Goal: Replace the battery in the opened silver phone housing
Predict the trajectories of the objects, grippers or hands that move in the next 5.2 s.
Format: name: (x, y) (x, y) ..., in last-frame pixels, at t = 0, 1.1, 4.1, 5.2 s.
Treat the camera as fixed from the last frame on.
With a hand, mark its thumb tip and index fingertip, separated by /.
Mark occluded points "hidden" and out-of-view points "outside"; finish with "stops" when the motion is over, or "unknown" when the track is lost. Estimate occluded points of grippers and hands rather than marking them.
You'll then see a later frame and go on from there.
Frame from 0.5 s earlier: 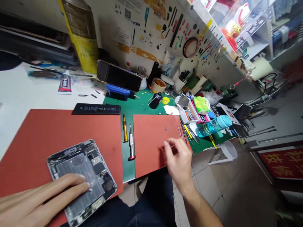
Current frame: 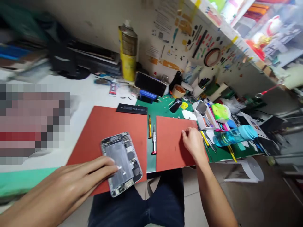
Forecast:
small metal bracket: hidden (133, 174) (119, 171) hidden
left hand: (87, 177)/(115, 170) (133, 172)/(138, 176) (122, 163)/(120, 166) (128, 159)/(131, 165)
right hand: (184, 132)/(183, 134) (136, 178)/(131, 176) unknown

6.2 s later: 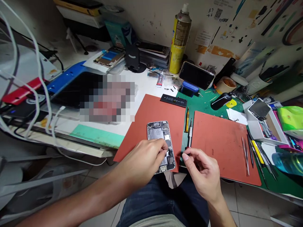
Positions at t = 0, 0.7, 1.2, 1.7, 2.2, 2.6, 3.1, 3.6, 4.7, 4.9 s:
left hand: (167, 148)/(165, 157) (166, 146)/(164, 155) (164, 147)/(164, 155) (160, 152)/(164, 153) (162, 156)/(165, 154) (165, 155)/(162, 158) (166, 155)/(164, 155) (165, 156)/(167, 154) (163, 157)/(169, 155) (162, 157)/(168, 156)
right hand: (185, 156)/(182, 157) (185, 156)/(181, 158) (180, 156)/(177, 157) (180, 155)/(177, 157) (180, 155)/(177, 157) (181, 155)/(176, 157) (181, 155)/(176, 156) (181, 155)/(176, 156) (178, 156)/(175, 156) (178, 155)/(174, 156)

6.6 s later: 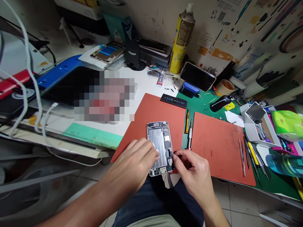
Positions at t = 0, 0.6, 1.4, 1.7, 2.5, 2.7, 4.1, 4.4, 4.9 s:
small metal bracket: (158, 154) (161, 158) (166, 170) (165, 167) (163, 166) (163, 163) (171, 162) (168, 162) (169, 163)
left hand: (156, 155)/(157, 161) (156, 160)/(161, 162) (159, 173)/(168, 173) (155, 164)/(164, 164) (154, 160)/(163, 166) (152, 157)/(160, 161) (156, 164)/(167, 157) stops
right hand: (177, 156)/(173, 161) (176, 155)/(173, 160) (173, 175)/(165, 170) (173, 174)/(165, 172) (165, 175)/(163, 168) (165, 170)/(162, 167) (173, 167)/(171, 171) (171, 167)/(168, 168) (172, 168)/(169, 170)

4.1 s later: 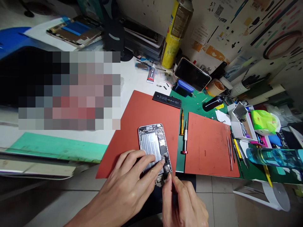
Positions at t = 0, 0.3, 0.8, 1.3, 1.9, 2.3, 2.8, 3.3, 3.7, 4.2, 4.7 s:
left hand: (152, 173)/(164, 164) (152, 174)/(163, 166) (152, 173)/(164, 166) (151, 169)/(164, 163) (149, 168)/(162, 164) (152, 175)/(159, 174) (154, 176)/(162, 171) (154, 176)/(162, 170) (155, 171)/(156, 171) (147, 172)/(157, 165) (138, 182)/(155, 173)
right hand: (172, 176)/(169, 179) (170, 175)/(166, 177) (170, 176)/(167, 178) (170, 179)/(165, 181) (166, 178)/(162, 178) (164, 180)/(161, 179) (168, 184)/(165, 184) (167, 183)/(165, 181) (168, 183)/(167, 181) (176, 175)/(174, 171) (174, 171)/(170, 167)

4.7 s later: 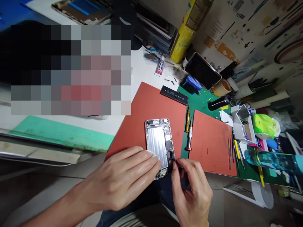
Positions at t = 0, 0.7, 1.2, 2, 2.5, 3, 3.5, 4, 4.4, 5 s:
metal tweezers: (230, 153) (230, 153) (230, 153) (230, 153) (231, 153) (226, 170) (214, 211) (209, 167) (183, 157) (184, 155)
left hand: (146, 174)/(161, 167) (147, 175)/(159, 168) (157, 158)/(160, 161) (157, 154)/(160, 152) unknown
right hand: (179, 165)/(175, 162) (166, 174)/(159, 172) (168, 172)/(163, 170) (212, 165)/(206, 167) (234, 164)/(227, 163) unknown

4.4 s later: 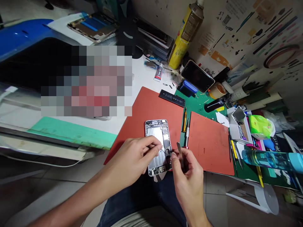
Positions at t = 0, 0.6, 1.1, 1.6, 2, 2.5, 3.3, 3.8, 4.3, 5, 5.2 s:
metal tweezers: (180, 155) (181, 154) (180, 155) (180, 156) (179, 157) (179, 157) (176, 158) (174, 158) stops
left hand: (163, 147)/(161, 155) (158, 162)/(165, 163) (159, 163)/(163, 165) (158, 164)/(165, 162) (156, 164)/(165, 162) (160, 157)/(163, 161) (166, 153)/(163, 162) (165, 153)/(161, 162) (164, 155)/(162, 164) stops

